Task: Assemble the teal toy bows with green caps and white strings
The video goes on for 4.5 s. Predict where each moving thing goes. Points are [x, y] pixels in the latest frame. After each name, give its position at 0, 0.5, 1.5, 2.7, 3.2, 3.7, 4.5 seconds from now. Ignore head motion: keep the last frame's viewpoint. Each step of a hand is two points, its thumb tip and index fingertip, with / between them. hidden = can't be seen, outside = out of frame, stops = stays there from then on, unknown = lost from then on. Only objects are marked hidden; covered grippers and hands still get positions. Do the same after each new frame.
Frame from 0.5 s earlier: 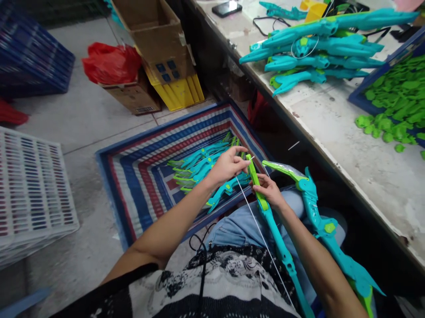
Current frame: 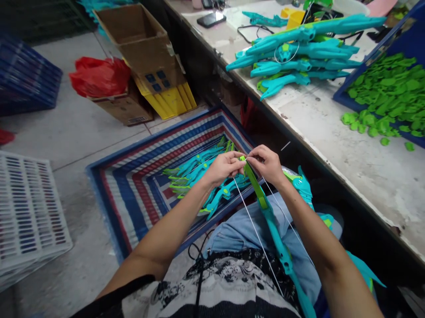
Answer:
teal toy bow with green tips: [284, 258] [294, 253] [294, 238] [306, 259] [297, 263] [293, 259] [298, 233]
teal toy bow with green tips: [327, 223] [327, 223] [327, 223] [327, 223] [327, 223] [322, 222] [314, 244]
white bow string: [257, 234] [269, 228] [288, 238] [291, 243] [269, 237] [266, 249] [335, 242]
left hand: [250, 162]/[247, 158] [256, 162]/[257, 163] [263, 155]/[256, 157] [268, 160]/[264, 161] [257, 169]/[256, 173] [249, 222]/[256, 219] [292, 207]/[291, 205]
right hand: [248, 157]/[248, 158] [296, 121]/[295, 126] [260, 155]/[254, 150] [268, 158]/[264, 162] [259, 165]/[256, 169] [308, 215]/[318, 206] [304, 215]/[296, 216]

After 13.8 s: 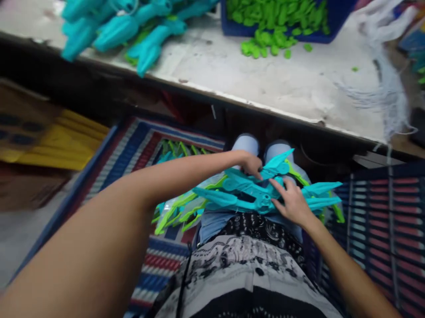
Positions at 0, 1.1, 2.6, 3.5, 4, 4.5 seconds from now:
teal toy bow with green tips: [264, 179] [263, 158] [279, 151] stops
teal toy bow with green tips: [264, 193] [276, 192] stops
small green cap: hidden hidden [290, 97] [281, 149] [278, 151] [277, 151]
left hand: [262, 183]/[260, 178] [264, 166]/[271, 152] [281, 145]/[278, 148] [288, 140]/[280, 147] [284, 144]/[278, 146] [277, 158]/[279, 144]
right hand: [274, 197]/[271, 179] [289, 59]/[287, 56] [287, 96]/[291, 98] [280, 153]/[279, 148] [275, 153]/[279, 138] [307, 85]/[301, 88]

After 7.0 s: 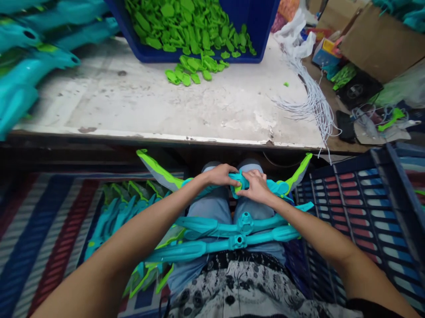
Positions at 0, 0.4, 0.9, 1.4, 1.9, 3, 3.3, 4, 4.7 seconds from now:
teal toy bow with green tips: [239, 184] [238, 185] [232, 174] [226, 175] [227, 176] [224, 176] [207, 163] [215, 168] [235, 185]
small green cap: [238, 188] [235, 184] [231, 179] [227, 173] [227, 174] [224, 174] [208, 159] [216, 166] [235, 184]
white bow string: hidden hidden hidden [322, 157] [328, 172] [325, 174] [304, 168] [283, 194] [259, 204]
left hand: [242, 185]/[237, 180] [243, 187]/[235, 181] [226, 179]/[233, 171] [246, 195]/[253, 188] [292, 217]/[293, 218] [289, 204]/[290, 208] [272, 198]/[273, 202] [253, 195]/[248, 201] [178, 195]/[176, 199]
right hand: [236, 192]/[239, 175] [235, 193]/[239, 177] [267, 165]/[264, 160] [318, 169]/[316, 171] [322, 203]/[319, 203] [303, 206]/[307, 194] [309, 198]/[304, 189] [284, 178]/[281, 163] [282, 177]/[281, 165]

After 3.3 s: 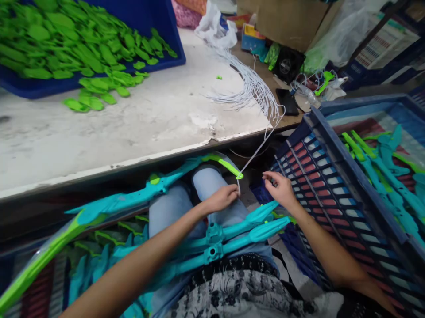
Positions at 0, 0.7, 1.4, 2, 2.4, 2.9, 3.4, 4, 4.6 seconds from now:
teal toy bow with green tips: [155, 185] [171, 186] [196, 195] [203, 178] [197, 177] stops
small green cap: [155, 180] [170, 183] [196, 194] hidden hidden hidden hidden hidden hidden
white bow string: [256, 153] [240, 187] [187, 213] [157, 235] [129, 238] [137, 233] [138, 237] [141, 237] [139, 241]
left hand: [234, 194]/[237, 197] [208, 201]/[207, 207] [57, 249]/[63, 253] [37, 265]/[70, 259] outside outside outside outside outside
right hand: [268, 180]/[262, 173] [244, 170]/[238, 156] [237, 170]/[233, 159] [162, 200]/[155, 193] [156, 200]/[154, 195] [157, 200]/[155, 196] stops

